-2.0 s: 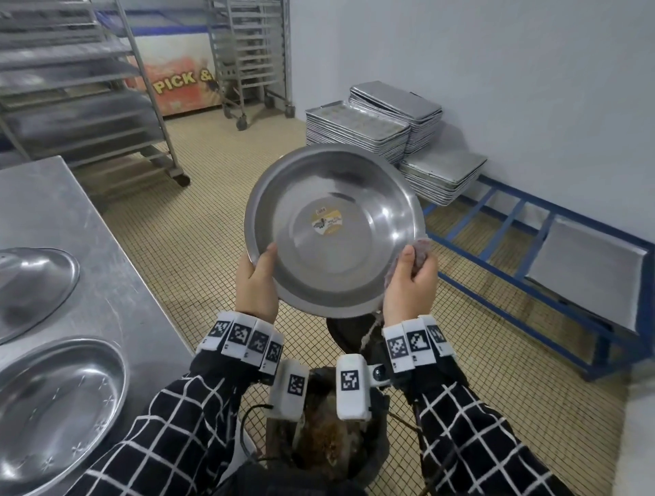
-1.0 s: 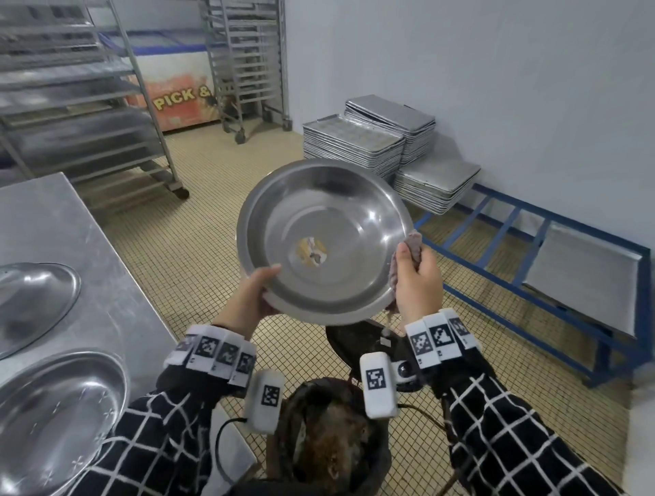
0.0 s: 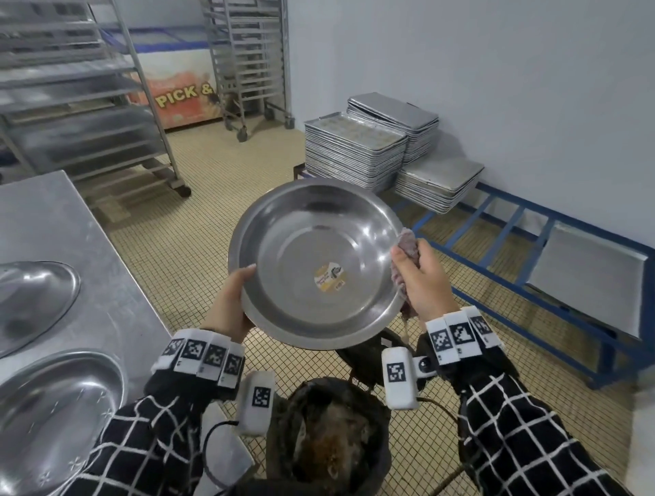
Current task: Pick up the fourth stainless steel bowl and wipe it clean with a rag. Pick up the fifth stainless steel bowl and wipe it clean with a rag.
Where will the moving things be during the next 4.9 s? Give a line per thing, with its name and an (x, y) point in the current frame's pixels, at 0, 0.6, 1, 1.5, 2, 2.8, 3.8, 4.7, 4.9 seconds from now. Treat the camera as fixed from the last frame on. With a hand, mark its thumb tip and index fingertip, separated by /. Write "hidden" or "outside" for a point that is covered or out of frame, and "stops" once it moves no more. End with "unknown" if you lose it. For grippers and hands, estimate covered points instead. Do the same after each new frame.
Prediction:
wide steel bowl with yellow sticker: (318, 264) (333, 233) (318, 250) (304, 220) (146, 318) outside outside outside outside
grayish-pink rag: (405, 256) (405, 259) (396, 254) (366, 258) (237, 307) outside outside outside outside
left hand: (252, 263)/(271, 264) (287, 254)/(306, 261) (252, 240)/(279, 251) (282, 262)/(290, 266) outside unknown
right hand: (396, 246)/(394, 253) (395, 246)/(401, 245) (387, 245)/(388, 248) (356, 244)/(367, 248) (206, 304)/(214, 312) outside outside outside outside

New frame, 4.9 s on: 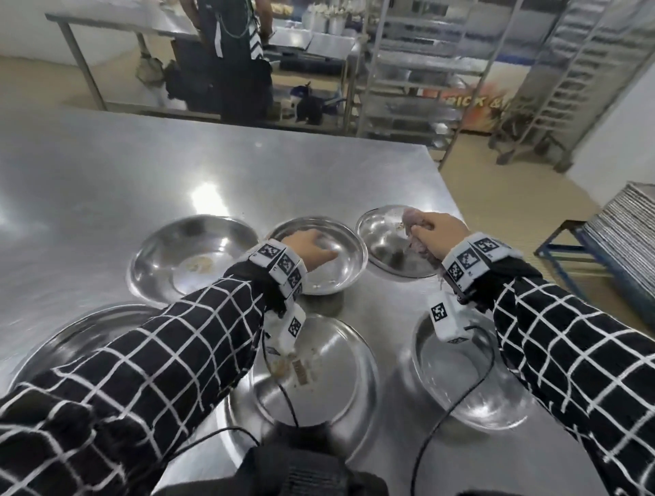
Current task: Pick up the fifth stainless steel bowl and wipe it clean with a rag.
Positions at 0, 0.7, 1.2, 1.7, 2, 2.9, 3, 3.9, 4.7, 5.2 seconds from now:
smaller steel bowl: (397, 241) (403, 242) (402, 243) (409, 239) (427, 222) outside outside outside outside outside
grayish-pink rag: (414, 227) (453, 231) (449, 235) (461, 234) (494, 220) outside outside outside outside outside
left hand: (339, 250)/(329, 240) (389, 232)/(374, 236) (396, 231)/(369, 230) (418, 212)/(373, 225) (420, 200)/(399, 216) outside/(647, 347) outside outside outside outside
right hand: (415, 227)/(408, 222) (455, 229)/(453, 238) (451, 228)/(445, 229) (464, 222)/(457, 223) (499, 209)/(486, 224) outside outside outside outside outside

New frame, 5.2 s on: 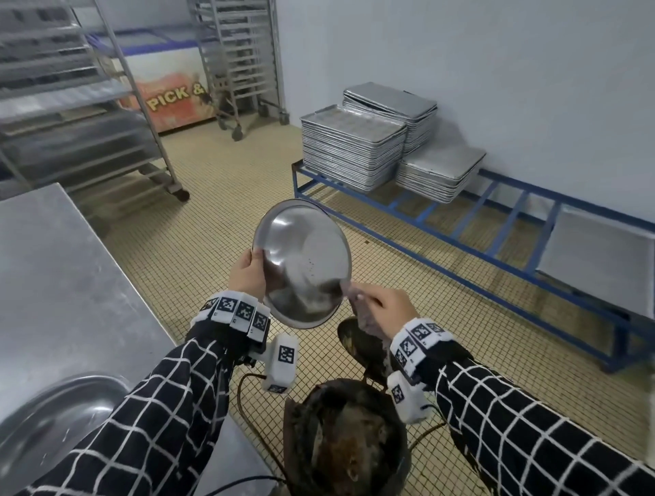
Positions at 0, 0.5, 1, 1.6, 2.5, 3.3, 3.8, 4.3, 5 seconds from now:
smaller steel bowl: (302, 263) (312, 262) (334, 264) (327, 269) (338, 272) (332, 299) (335, 291) (328, 303) (327, 307)
grayish-pink rag: (359, 305) (328, 266) (337, 250) (335, 260) (341, 224) (353, 230) (341, 226) (400, 262) (357, 244)
left hand: (260, 247)/(273, 256) (271, 239)/(283, 246) (288, 234)/(299, 243) (279, 242)/(291, 256) (285, 246)/(298, 258) (299, 241)/(305, 265) (304, 237)/(310, 265) (284, 251)/(295, 269) (308, 258)/(310, 277)
right hand: (362, 297)/(351, 283) (338, 290)/(328, 268) (326, 282)/(332, 244) (317, 303)/(328, 264) (336, 254)/(341, 218) (358, 249)/(360, 231) (330, 263)/(336, 228) (397, 264)/(390, 265) (360, 255)/(360, 234)

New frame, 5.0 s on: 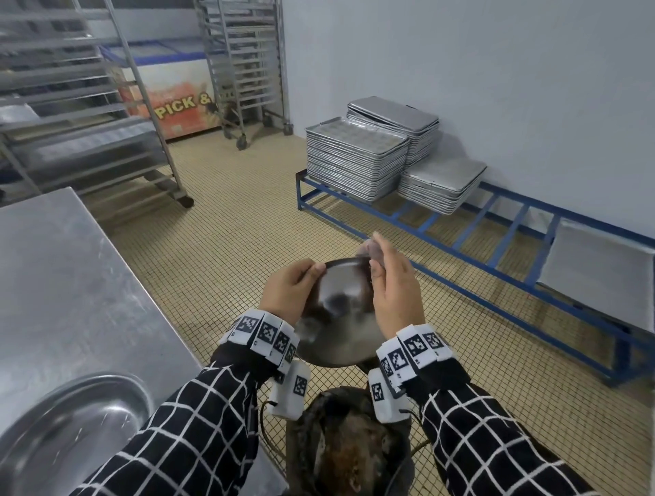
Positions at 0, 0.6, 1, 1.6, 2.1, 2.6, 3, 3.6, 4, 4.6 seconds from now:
smaller steel bowl: (340, 311) (340, 289) (351, 288) (348, 276) (352, 290) (356, 307) (352, 318) (357, 281) (357, 291) (351, 286)
grayish-pink rag: (369, 251) (384, 289) (373, 229) (383, 239) (419, 278) (409, 266) (380, 262) (405, 284) (373, 233) (362, 231)
left hand: (322, 263)/(323, 282) (307, 240)/(311, 261) (323, 242)/(326, 265) (313, 242)/(324, 262) (291, 243)/(309, 256) (324, 259)/(328, 255) (341, 261)/(333, 283) (308, 231)/(311, 260) (323, 242)/(330, 269) (316, 241)/(326, 264)
right hand: (372, 261)/(372, 241) (391, 279)/(401, 255) (358, 261)/(362, 232) (356, 273)/(373, 240) (425, 276)/(420, 263) (403, 262)/(400, 263) (374, 268)/(375, 261) (416, 274)/(424, 253) (357, 266)/(363, 238) (344, 270)/(351, 238)

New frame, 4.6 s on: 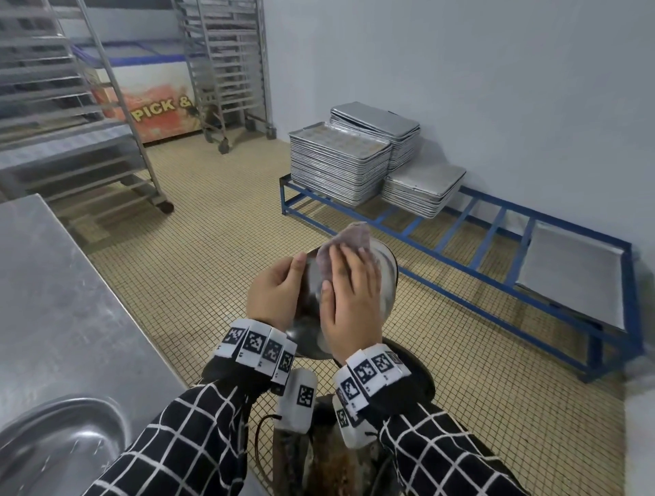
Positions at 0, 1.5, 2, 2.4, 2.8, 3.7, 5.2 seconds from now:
smaller steel bowl: (338, 297) (332, 317) (339, 300) (344, 294) (344, 285) (350, 291) (346, 286)
grayish-pink rag: (348, 240) (348, 251) (398, 268) (357, 246) (402, 276) (424, 283) (393, 277)
left hand: (301, 251)/(311, 274) (315, 259)/(309, 286) (293, 256)/(303, 279) (315, 250)/(314, 278) (296, 248)/(306, 273) (282, 250)/(296, 273) (299, 242)/(300, 276)
right hand: (330, 280)/(337, 248) (350, 262)/(350, 249) (398, 275)/(398, 256) (339, 285)/(344, 250) (411, 272)/(417, 252) (432, 279)/(419, 271) (383, 285)/(404, 255)

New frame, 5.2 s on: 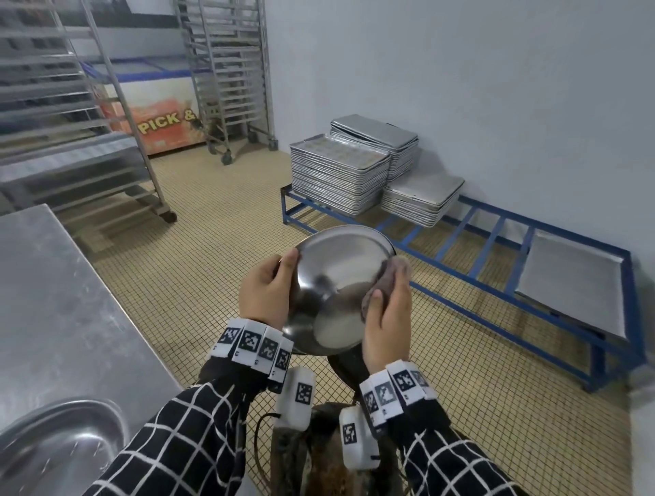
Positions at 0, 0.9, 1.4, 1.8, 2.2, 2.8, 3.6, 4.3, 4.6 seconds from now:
smaller steel bowl: (339, 290) (342, 305) (344, 316) (346, 333) (330, 317) (327, 291) (349, 300) (319, 254) (324, 279)
grayish-pink rag: (385, 282) (368, 245) (417, 301) (356, 272) (347, 260) (378, 255) (405, 324) (386, 320) (368, 281)
left hand: (293, 249)/(295, 281) (312, 265)/(315, 291) (280, 279)/(290, 296) (325, 287)/(328, 294) (300, 262)/(301, 286) (280, 252)/(296, 266) (297, 263)/(291, 282) (277, 281)/(271, 267) (273, 289)/(278, 284)
right hand: (375, 290)/(395, 260) (343, 288)/(357, 254) (420, 299)/(408, 298) (356, 276)/(355, 275) (350, 276)/(349, 258) (358, 281)/(371, 247) (397, 291)/(385, 301) (389, 286)/(377, 292) (368, 279)/(365, 260)

